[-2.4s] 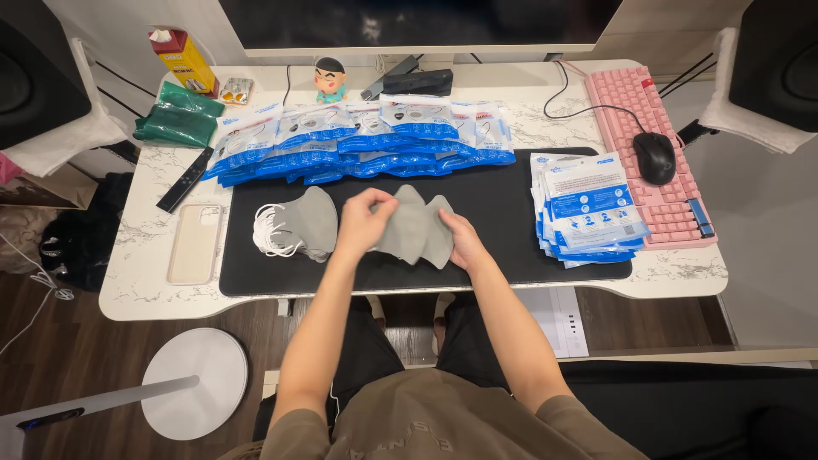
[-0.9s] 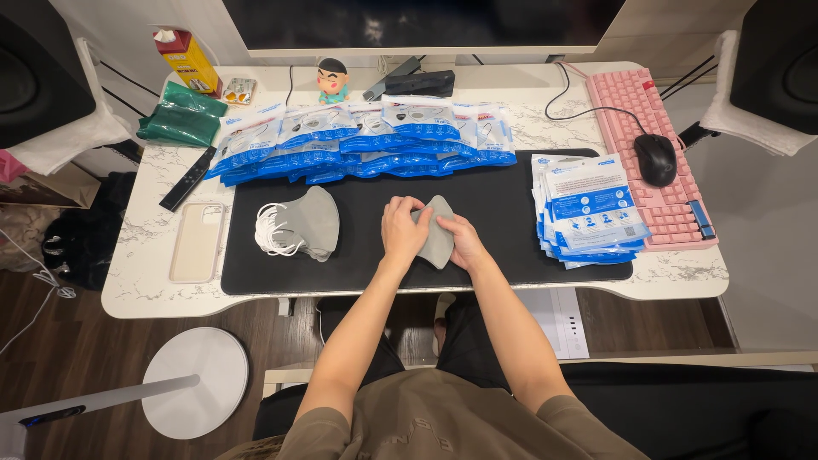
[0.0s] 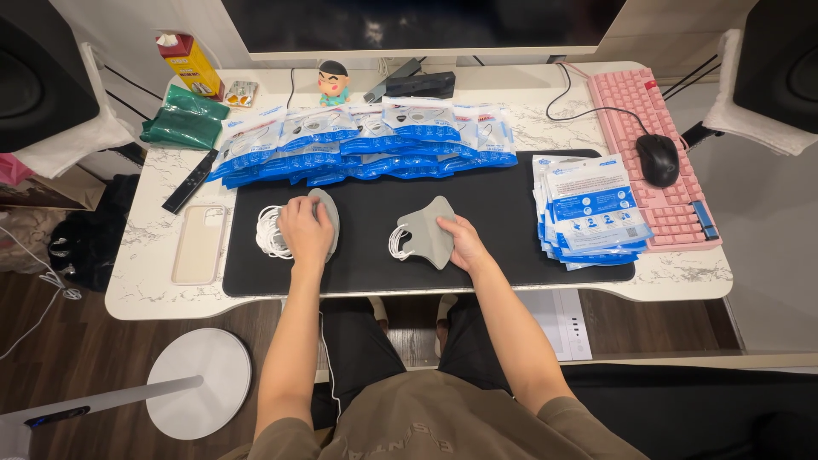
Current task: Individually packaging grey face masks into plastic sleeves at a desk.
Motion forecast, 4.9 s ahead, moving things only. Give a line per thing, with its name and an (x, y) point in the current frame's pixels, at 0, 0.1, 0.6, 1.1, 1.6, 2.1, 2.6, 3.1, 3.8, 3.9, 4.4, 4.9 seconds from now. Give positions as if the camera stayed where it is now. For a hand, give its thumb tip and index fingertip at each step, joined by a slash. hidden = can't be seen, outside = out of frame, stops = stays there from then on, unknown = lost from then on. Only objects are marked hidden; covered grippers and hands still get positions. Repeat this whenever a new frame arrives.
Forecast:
grey face mask: (321, 224) (321, 224) (322, 223) (323, 223) (323, 222) (347, 216) (427, 229) (437, 231) (439, 232) (439, 233) (437, 234) hidden
left hand: (318, 205)/(317, 203) (321, 206)/(317, 202) (322, 206)/(305, 199) (322, 206)/(303, 199) (311, 208)/(308, 199) (338, 197)/(340, 188) (423, 210)/(420, 201) (432, 212)/(427, 205) (432, 212)/(428, 204) (432, 212)/(428, 205) (432, 214)/(428, 207) (414, 208)/(408, 198)
right hand: (436, 220)/(428, 215) (436, 219)/(429, 215) (437, 219)/(430, 215) (436, 220)/(430, 214) (437, 220)/(430, 215) (437, 220)/(430, 215) (438, 222)/(433, 217) (455, 205)/(434, 207) (455, 203)/(434, 205) (453, 204)/(433, 207) (449, 205)/(433, 204) (434, 224)/(430, 214)

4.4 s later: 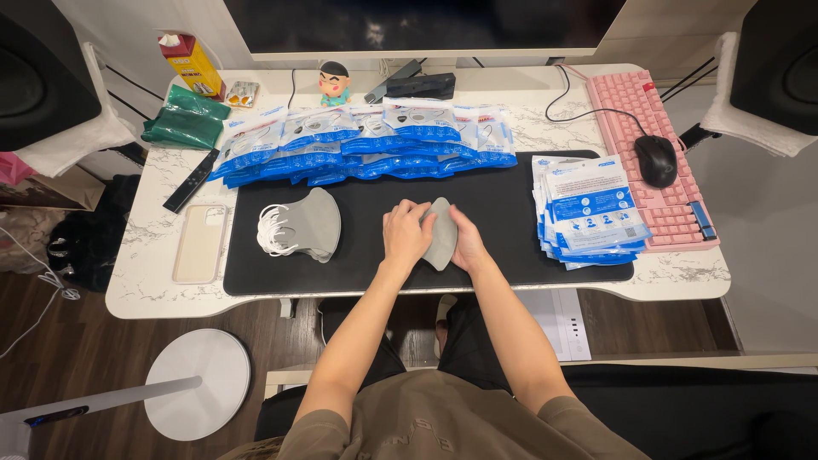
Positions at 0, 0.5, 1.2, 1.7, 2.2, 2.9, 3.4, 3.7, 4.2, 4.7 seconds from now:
grey face mask: (313, 225) (313, 225) (313, 225) (325, 222) (324, 222) (324, 222) (329, 219) (380, 213) (434, 233) (440, 232)
left hand: (433, 215)/(429, 207) (414, 208)/(409, 199) (313, 208)/(309, 202) (314, 211)/(304, 202) (314, 209)/(306, 202) (311, 210)/(301, 198) (312, 203)/(310, 207) (369, 196)/(370, 195) (426, 213)/(425, 206) (430, 213)/(429, 207)
right hand: (449, 205)/(434, 205) (434, 224)/(431, 214) (434, 225)/(429, 214) (434, 226)/(430, 214) (434, 226)/(430, 214) (435, 226)/(430, 214) (437, 220)/(431, 214) (453, 202)/(435, 208) stops

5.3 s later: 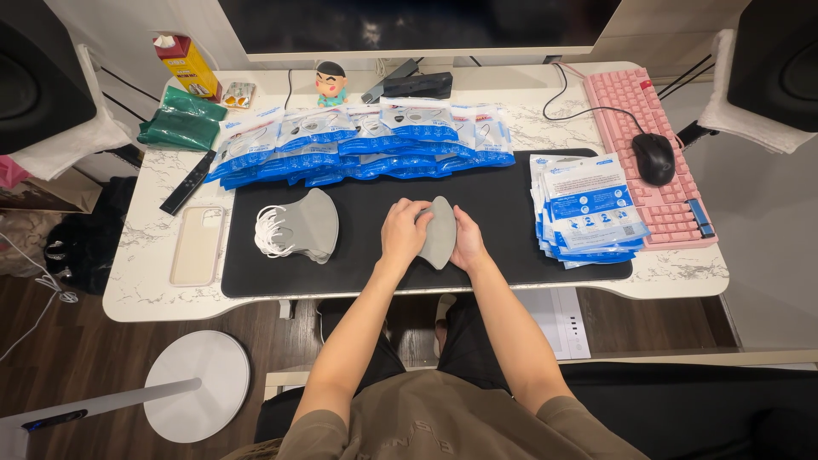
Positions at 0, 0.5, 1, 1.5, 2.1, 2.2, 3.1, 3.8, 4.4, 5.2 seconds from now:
grey face mask: (311, 225) (311, 225) (311, 225) (311, 225) (321, 222) (322, 223) (323, 223) (424, 233) (440, 230) (435, 234)
left hand: (430, 214)/(429, 206) (427, 214)/(426, 207) (343, 196)/(343, 190) (309, 205)/(304, 200) (310, 207)/(302, 203) (311, 207)/(303, 205) (303, 207)/(302, 207) (416, 210)/(416, 207) (430, 210)/(425, 213) (418, 209)/(416, 209)
right hand: (455, 207)/(433, 208) (434, 220)/(429, 212) (435, 220)/(429, 212) (434, 220)/(429, 212) (435, 220)/(429, 212) (435, 219)/(429, 211) (437, 219)/(431, 213) (454, 202)/(433, 205) (456, 206)/(437, 207) (436, 218)/(431, 212)

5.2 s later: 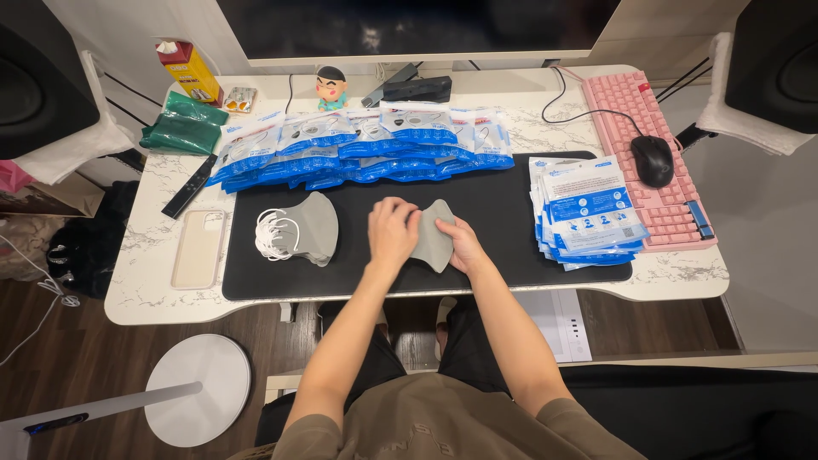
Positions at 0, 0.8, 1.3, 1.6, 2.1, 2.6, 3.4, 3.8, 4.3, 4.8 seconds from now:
grey face mask: (312, 229) (312, 229) (320, 226) (321, 226) (321, 226) (321, 224) (425, 233) (435, 234) stops
left hand: (417, 212)/(415, 212) (314, 207)/(307, 207) (315, 208)/(305, 205) (315, 208)/(304, 204) (316, 209)/(304, 209) (308, 210)/(303, 204) (423, 215)/(420, 205) (432, 214)/(430, 208) stops
right hand: (435, 221)/(429, 214) (433, 221)/(428, 214) (433, 220)/(428, 214) (433, 220)/(428, 214) (434, 221)/(429, 214) (434, 221)/(429, 214) (454, 207)/(431, 209) (455, 207)/(435, 208) (455, 209)/(435, 209) (438, 219)/(428, 214)

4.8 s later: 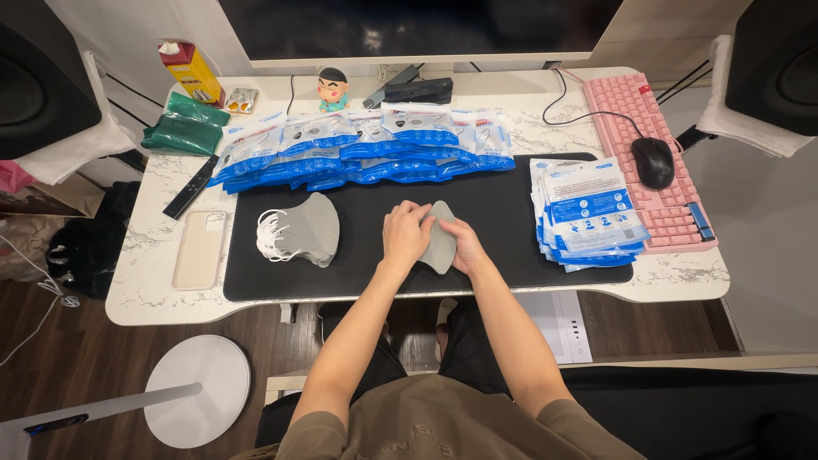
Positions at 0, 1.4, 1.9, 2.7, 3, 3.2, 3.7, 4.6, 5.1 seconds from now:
grey face mask: (312, 230) (312, 230) (324, 227) (324, 227) (323, 227) (324, 226) (327, 225) (440, 235) (442, 235)
left hand: (431, 217)/(429, 207) (307, 212)/(304, 207) (309, 213)/(302, 208) (308, 213)/(303, 211) (309, 212)/(305, 213) (309, 212)/(305, 212) (310, 206)/(308, 208) (433, 213)/(432, 212) (434, 214)/(431, 211)
right hand: (439, 220)/(430, 216) (436, 223)/(431, 220) (437, 222)/(433, 218) (438, 222)/(431, 218) (437, 222)/(432, 219) (438, 222)/(433, 218) (450, 206)/(436, 212) stops

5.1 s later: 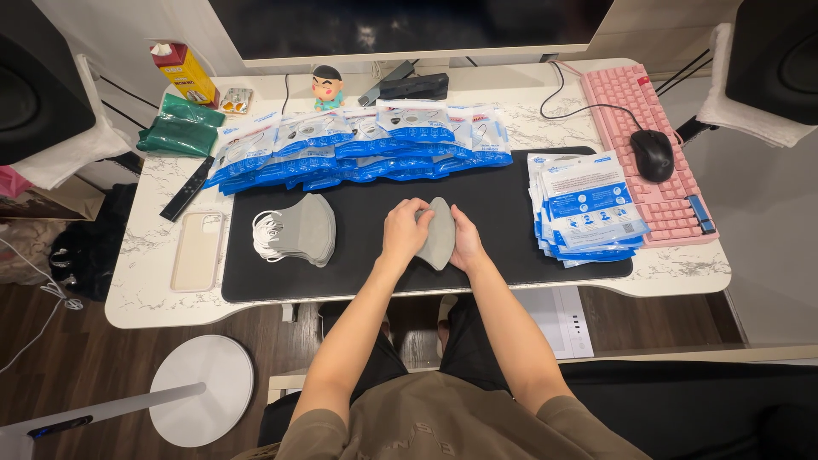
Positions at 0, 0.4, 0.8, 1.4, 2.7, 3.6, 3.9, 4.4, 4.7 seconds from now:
blue and white plastic sleeve: (591, 204) (591, 204) (591, 204) (606, 206) (394, 243) (398, 217) (333, 198) (357, 228) (380, 225)
left hand: (430, 212)/(427, 209) (432, 214)/(428, 209) (432, 218)/(425, 210) (565, 204)/(537, 205) (440, 237)/(422, 222) (385, 232)/(389, 237) (313, 219)/(323, 210) (401, 242)/(403, 231) (399, 243)/(402, 228)
right hand: (452, 205)/(431, 207) (451, 205)/(432, 206) (427, 228)/(426, 216) (432, 222)/(432, 211) (421, 241)/(421, 217) (426, 234)/(428, 213) stops

